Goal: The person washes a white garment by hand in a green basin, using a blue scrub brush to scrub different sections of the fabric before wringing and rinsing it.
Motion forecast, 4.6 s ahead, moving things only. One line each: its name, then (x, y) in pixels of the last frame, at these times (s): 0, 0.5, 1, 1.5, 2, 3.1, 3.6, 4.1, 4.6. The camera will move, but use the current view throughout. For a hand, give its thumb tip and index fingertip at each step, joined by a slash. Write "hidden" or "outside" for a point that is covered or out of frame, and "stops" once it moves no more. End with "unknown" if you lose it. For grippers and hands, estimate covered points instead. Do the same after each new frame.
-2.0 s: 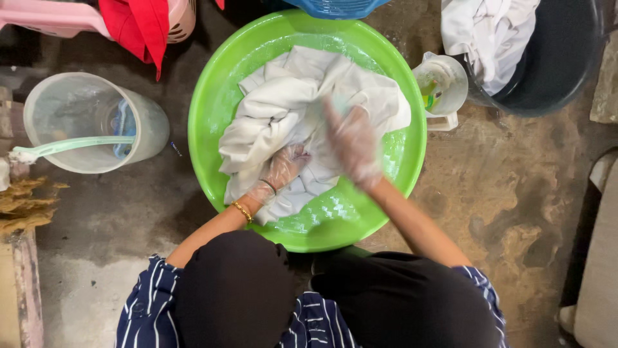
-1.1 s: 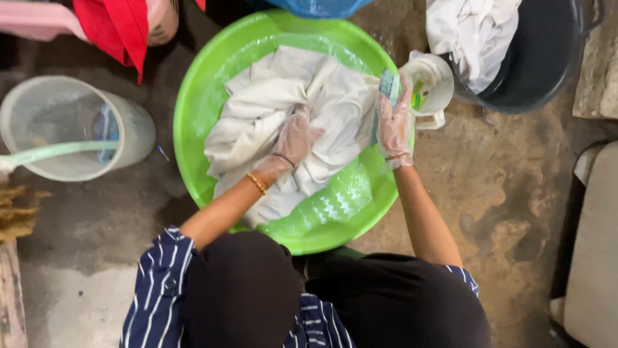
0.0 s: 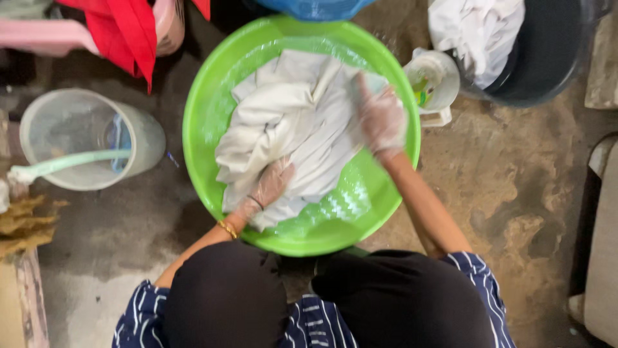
white garment: (297, 133) (297, 129) (300, 127) (298, 116) (299, 120) (300, 126) (295, 128) (297, 126) (291, 135)
blue scrub brush: (369, 95) (391, 97) (352, 90) (316, 116) (340, 104) (301, 143) (315, 133) (371, 89) (383, 77)
left hand: (293, 169)/(293, 159) (284, 160)/(292, 141) (284, 170)/(295, 155) (285, 168)/(295, 154) (287, 172)/(295, 157) (282, 182)/(291, 170) (282, 179)/(287, 166) (286, 174)/(288, 162) (288, 174)/(287, 162)
right hand: (362, 105)/(351, 76) (385, 98)/(400, 66) (344, 109)/(338, 76) (329, 126)/(313, 103) (344, 111)/(320, 89) (310, 146)/(289, 125) (323, 129)/(310, 113) (362, 102)/(358, 74) (380, 87)/(389, 47)

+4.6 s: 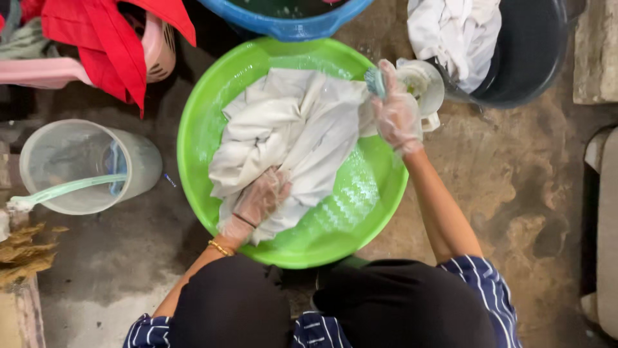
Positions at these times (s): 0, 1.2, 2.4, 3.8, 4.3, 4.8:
white garment: (290, 147) (294, 154) (299, 137) (287, 139) (289, 140) (284, 139)
blue scrub brush: (379, 89) (336, 116) (375, 180) (363, 112) (317, 132) (363, 107)
left hand: (288, 186)/(285, 174) (288, 198)/(284, 199) (293, 128)/(305, 118) (273, 188)/(270, 191) (279, 194)/(273, 192) (290, 164)/(279, 151)
right hand: (376, 99)/(383, 61) (337, 130)/(321, 106) (371, 190)/(361, 158) (357, 125)/(345, 98) (319, 149)/(307, 118) (353, 120)/(357, 90)

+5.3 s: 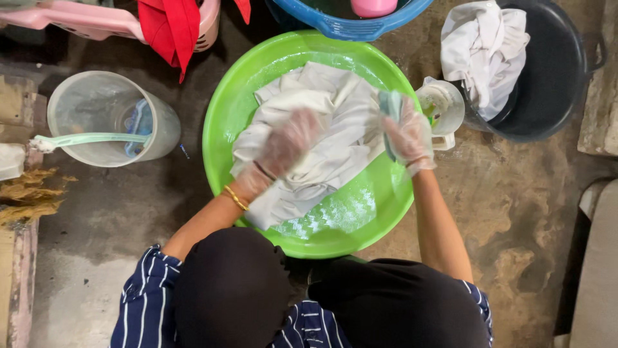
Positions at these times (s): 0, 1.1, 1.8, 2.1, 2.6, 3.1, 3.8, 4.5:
white garment: (311, 142) (326, 139) (317, 140) (321, 149) (318, 141) (320, 139) (328, 147) (312, 142)
blue scrub brush: (390, 118) (350, 143) (373, 70) outside (333, 103) (349, 133) (347, 126) (344, 118)
left hand: (305, 121)/(292, 113) (313, 162)/(304, 137) (307, 160)/(306, 156) (312, 178)/(310, 170) (306, 172)/(307, 162) (308, 165)/(302, 162) (347, 144)/(352, 140) (305, 161)/(297, 156)
right hand: (383, 114)/(391, 97) (344, 158)/(342, 131) (368, 82)/(383, 52) (340, 3)/outside (348, 101)/(355, 64) (362, 137)/(351, 111) (439, 113)/(440, 114) (348, 129)/(357, 96)

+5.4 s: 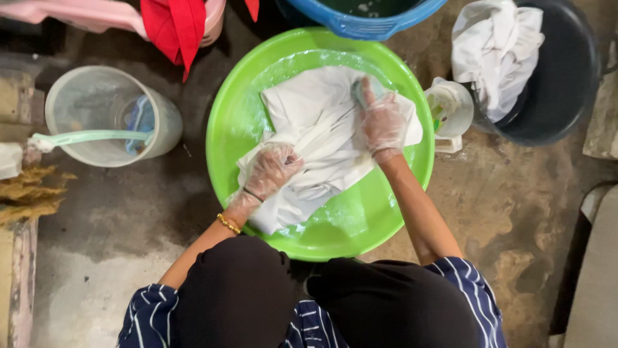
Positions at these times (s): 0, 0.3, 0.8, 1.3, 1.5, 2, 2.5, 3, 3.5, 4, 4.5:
blue scrub brush: (367, 99) (346, 106) (373, 96) (407, 99) (413, 105) (392, 102) (369, 109) (389, 122) (379, 146) (374, 124) (354, 116)
left hand: (300, 161)/(291, 161) (300, 161)/(290, 163) (303, 161)/(292, 161) (307, 144)/(299, 133) (309, 138)/(316, 121) (301, 162)/(300, 164) (310, 160)/(304, 155) (324, 142)/(317, 142) (322, 130)/(316, 130) (294, 156)/(291, 144) (295, 165)/(290, 159)
right hand: (361, 108)/(359, 72) (340, 128)/(335, 95) (358, 109)/(366, 76) (402, 102)/(425, 70) (407, 108)/(435, 76) (386, 117)/(387, 84) (371, 125)/(369, 92) (381, 126)/(387, 106) (376, 144)/(375, 131) (367, 133)/(387, 101) (348, 134)/(342, 99)

